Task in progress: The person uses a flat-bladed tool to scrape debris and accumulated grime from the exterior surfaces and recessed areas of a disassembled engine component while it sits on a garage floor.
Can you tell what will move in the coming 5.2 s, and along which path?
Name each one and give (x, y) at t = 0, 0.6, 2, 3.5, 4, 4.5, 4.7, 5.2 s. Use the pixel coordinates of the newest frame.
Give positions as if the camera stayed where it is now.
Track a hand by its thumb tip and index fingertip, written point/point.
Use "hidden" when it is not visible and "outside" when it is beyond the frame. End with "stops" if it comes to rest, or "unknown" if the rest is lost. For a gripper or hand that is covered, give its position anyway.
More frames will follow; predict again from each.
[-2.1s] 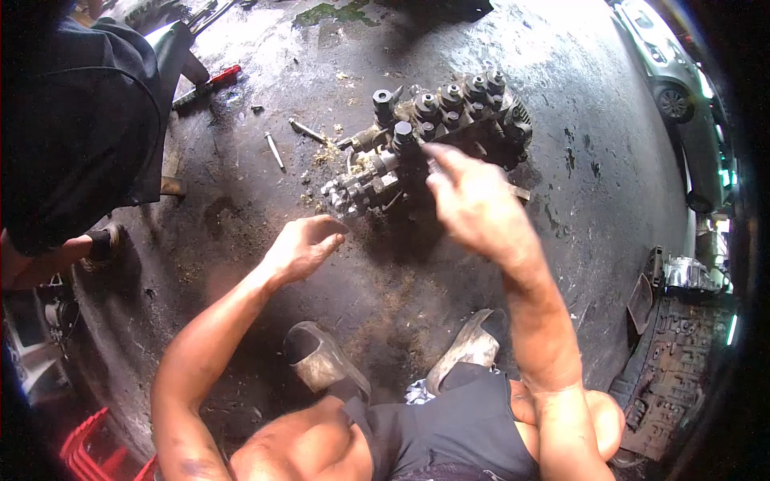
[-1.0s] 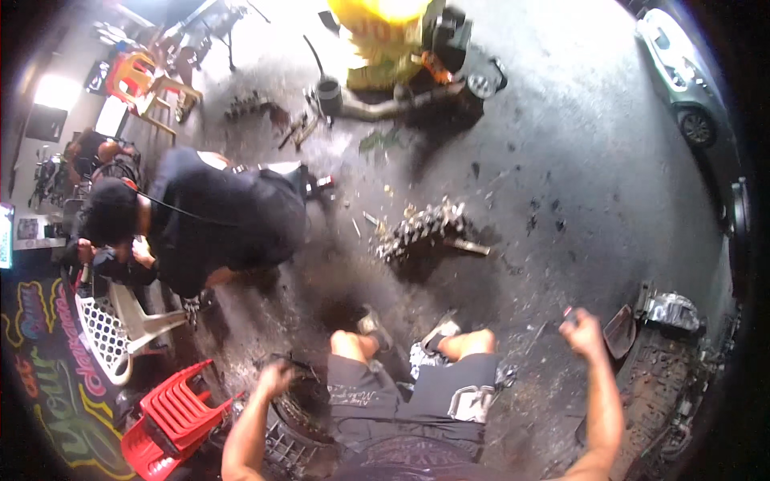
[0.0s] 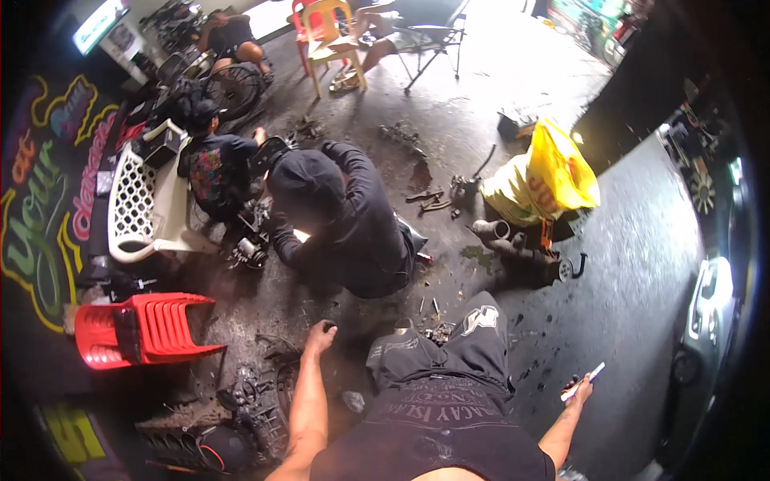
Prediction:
grimy metal fuel injection pump: (436, 333) (436, 333) (436, 333) (456, 350) (456, 351) (457, 364) stops
red-handled flat blade scraper: (582, 382) (514, 110) (491, 284) (435, 341) (436, 342) (431, 351) stops
left hand: (333, 325)/(328, 320) (412, 400)/(412, 399) (531, 371)/(526, 374) (470, 369)/(468, 376) (472, 373)/(468, 378) (464, 390)/(460, 396) stops
right hand: (588, 370)/(584, 371) (516, 123)/(516, 126) (496, 285)/(490, 287) (438, 337)/(436, 337) (440, 338)/(435, 338) (436, 347)/(432, 347) stops

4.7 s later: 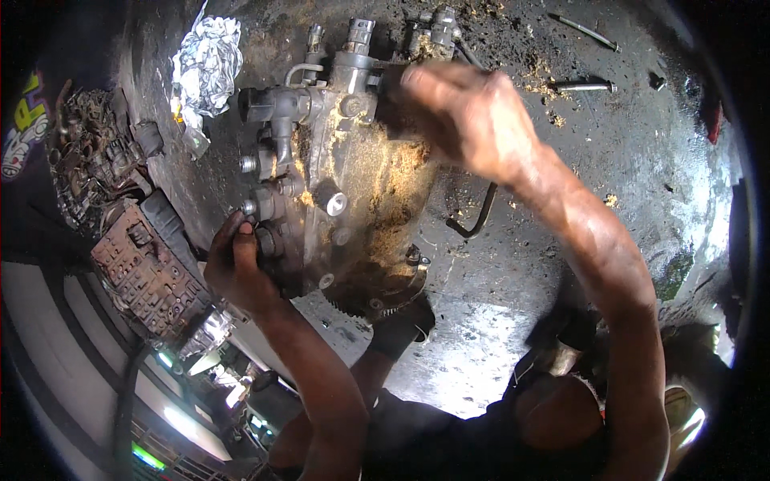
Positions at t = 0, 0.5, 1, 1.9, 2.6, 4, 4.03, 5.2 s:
grimy metal fuel injection pump: (340, 186) (342, 186) (341, 187) (339, 186) (344, 186) (386, 194) (384, 193) (395, 191)
red-handled flat blade scraper: (387, 75) (393, 74) (397, 70) (393, 73) (387, 76) (455, 93) (452, 92) (458, 88)
left hand: (242, 222)/(234, 207) (244, 223)/(237, 208) (236, 222)/(231, 210) (239, 226)/(237, 210) (249, 225)/(242, 211) (318, 287)/(315, 269) (319, 285)/(317, 268) (328, 274)/(323, 260)
right hand: (415, 97)/(403, 78) (405, 98)/(398, 84) (413, 104)/(406, 92) (409, 102)/(400, 84) (403, 106)/(398, 93) (503, 102)/(476, 72) (504, 114)/(472, 78) (504, 123)/(483, 93)

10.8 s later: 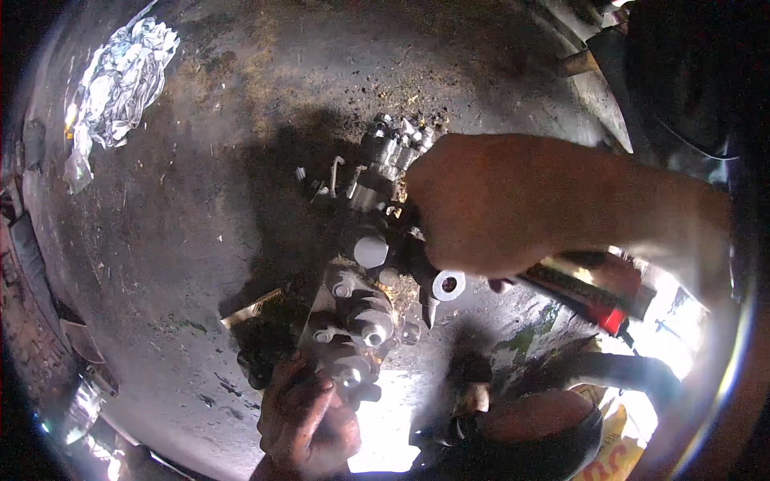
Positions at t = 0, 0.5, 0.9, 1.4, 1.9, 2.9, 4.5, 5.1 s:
grimy metal fuel injection pump: hidden (381, 274) (372, 273) (361, 273) (334, 274) (301, 280) (301, 280) (295, 285)
red-handled flat blade scraper: (559, 292) (440, 197) (429, 209) (441, 195) (420, 191) (398, 217) (395, 221) (384, 248)
right hand: (443, 225)/(455, 219) (469, 204)/(457, 196) (468, 213)/(466, 202) (473, 200)/(466, 191) (441, 217)/(433, 191) (426, 248)/(415, 229) (415, 233)/(410, 227) (391, 260)/(394, 252)

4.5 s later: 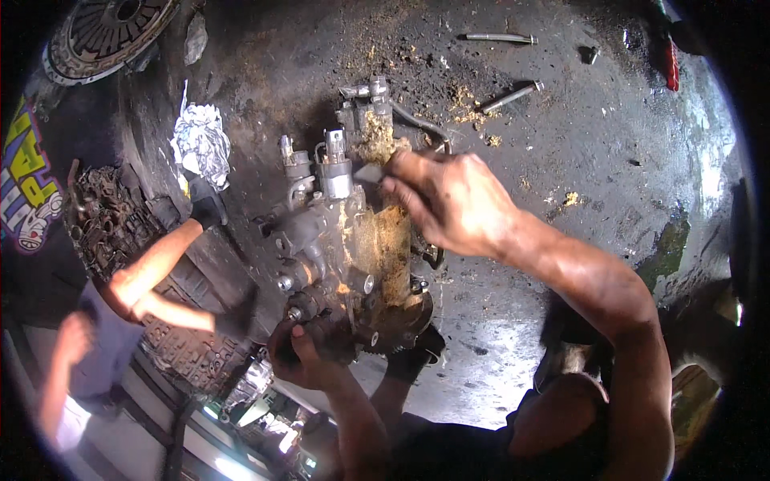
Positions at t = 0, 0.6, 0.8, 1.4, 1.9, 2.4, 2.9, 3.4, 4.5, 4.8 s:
red-handled flat blade scraper: (375, 174) (380, 200) (390, 230) (393, 228) (391, 216) (388, 206) (535, 243) (414, 238) (401, 245) (394, 254)
left hand: (296, 327)/(294, 320) (289, 321)/(284, 317) (293, 323)/(291, 317) (290, 329)/(288, 320) (301, 315)/(290, 317) (319, 313)/(273, 303) (336, 301)/(304, 257) (313, 286)/(289, 246) (311, 272)/(289, 230) (311, 267)/(289, 227)
right hand: (398, 178)/(403, 173) (391, 210)/(395, 201) (405, 226)/(408, 217) (404, 228)/(402, 213) (403, 214)/(398, 205) (404, 220)/(399, 205) (498, 222)/(493, 202) (405, 214)/(413, 213) (399, 171)/(403, 164) (382, 173)/(387, 167)

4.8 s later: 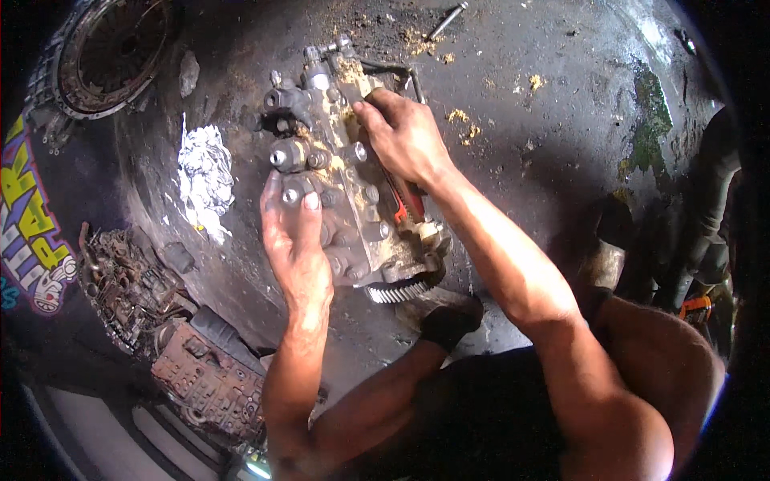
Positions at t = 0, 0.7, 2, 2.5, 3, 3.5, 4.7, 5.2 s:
red-handled flat blade scraper: (395, 186) (404, 179) (385, 161) (411, 175) (366, 77) (432, 85) (425, 95) (421, 141)
right hand: (360, 102)/(367, 108) (363, 100)/(371, 104) (352, 103)/(363, 109) (372, 100)/(375, 99) (373, 77)/(371, 65) (375, 97)/(361, 89) (385, 101)/(370, 90) (370, 114)/(375, 106)

